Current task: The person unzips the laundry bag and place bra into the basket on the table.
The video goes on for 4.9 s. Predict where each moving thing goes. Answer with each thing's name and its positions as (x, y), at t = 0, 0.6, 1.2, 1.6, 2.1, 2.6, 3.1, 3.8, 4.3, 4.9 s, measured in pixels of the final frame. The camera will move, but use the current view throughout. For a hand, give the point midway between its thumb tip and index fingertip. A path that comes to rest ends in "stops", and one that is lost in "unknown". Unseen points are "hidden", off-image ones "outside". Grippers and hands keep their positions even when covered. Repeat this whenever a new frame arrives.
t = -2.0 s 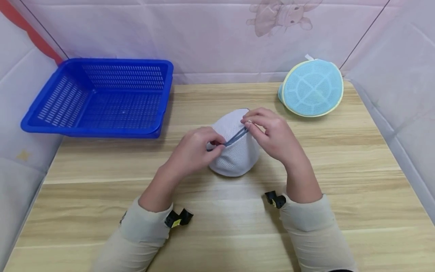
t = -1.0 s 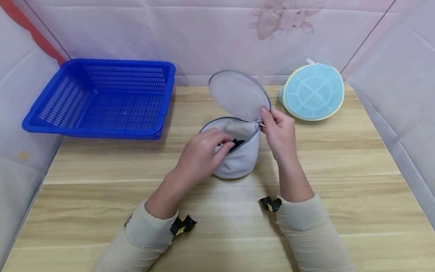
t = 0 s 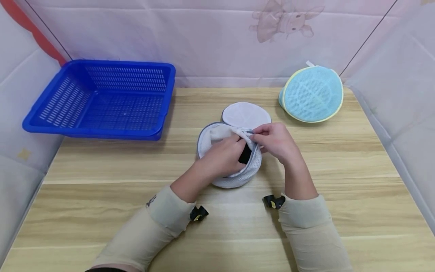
white mesh laundry bag: (230, 154) (229, 156) (228, 153) (226, 153) (224, 152) (211, 118) (190, 107) stops
black bra: (243, 153) (240, 151) (168, 104) (136, 109) (144, 119) (132, 123) stops
light blue mesh laundry bag with yellow zipper: (312, 94) (312, 94) (312, 94) (312, 94) (312, 94) (312, 94) (312, 94) (312, 97) (311, 96) (305, 115)
left hand: (242, 153) (240, 150) (174, 100) (135, 102) (144, 111) (148, 110) (168, 124) (204, 134) (226, 145) (222, 147)
right hand: (248, 136) (249, 136) (249, 136) (248, 137) (247, 136) (239, 109) (209, 106) (277, 99) (298, 112) (296, 115)

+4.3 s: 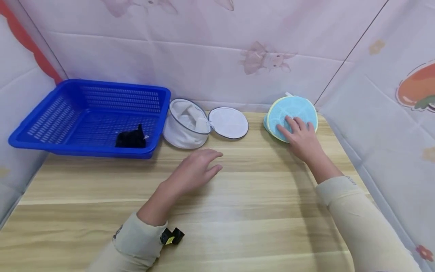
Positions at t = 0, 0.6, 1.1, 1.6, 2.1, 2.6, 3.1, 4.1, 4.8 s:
light blue mesh laundry bag with yellow zipper: (292, 119) (287, 134) (261, 152) (235, 166) (223, 167) (218, 167) (227, 166) (221, 171) (228, 176)
left hand: (219, 161) (215, 163) (219, 163) (220, 158) (200, 147) (192, 144) (216, 156) (205, 145) (223, 154)
right hand: (281, 133) (279, 135) (259, 146) (224, 161) (230, 161) (237, 157) (234, 153) (241, 150) (231, 154)

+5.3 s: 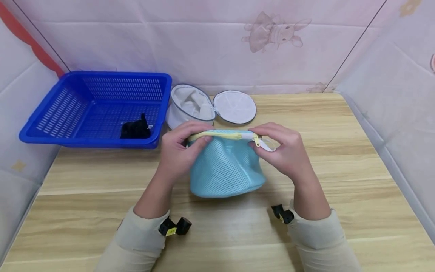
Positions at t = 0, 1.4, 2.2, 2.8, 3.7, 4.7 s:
light blue mesh laundry bag with yellow zipper: (226, 163) (231, 153) (229, 153) (230, 152) (229, 152) (225, 153)
left hand: (209, 133) (228, 150) (227, 148) (227, 147) (225, 147) (224, 144)
right hand: (249, 138) (232, 145) (229, 143) (230, 140) stops

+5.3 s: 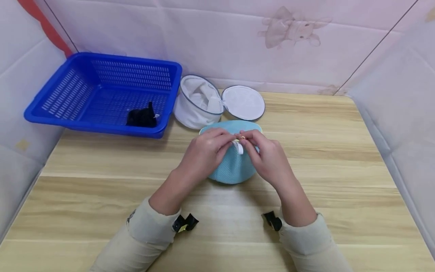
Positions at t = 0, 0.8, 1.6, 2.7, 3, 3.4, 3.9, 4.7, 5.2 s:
left hand: (231, 140) (229, 139) (230, 141) (232, 143) (233, 144) (231, 146) (228, 144) (221, 135) (215, 132)
right hand: (237, 140) (240, 138) (250, 132) (236, 139) (235, 141) (236, 143) (239, 140) (251, 133) (241, 140)

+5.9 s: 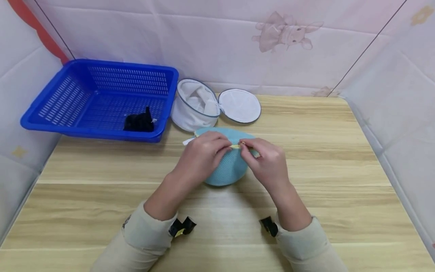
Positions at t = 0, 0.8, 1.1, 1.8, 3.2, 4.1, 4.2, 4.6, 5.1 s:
right hand: (238, 143) (242, 141) (235, 145) (245, 139) (247, 139) (243, 141) (245, 140) (249, 137) (240, 142)

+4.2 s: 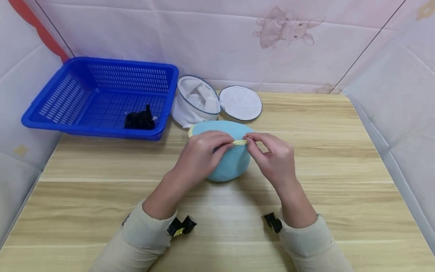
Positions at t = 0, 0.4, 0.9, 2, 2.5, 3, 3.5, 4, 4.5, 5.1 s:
left hand: (231, 143) (227, 140) (237, 146) (222, 137) (235, 144) (230, 142) (228, 142) (227, 141) (224, 138) (233, 144)
right hand: (245, 138) (250, 134) (240, 140) (254, 133) (241, 140) (243, 138) (243, 138) (246, 136) (248, 135) (238, 141)

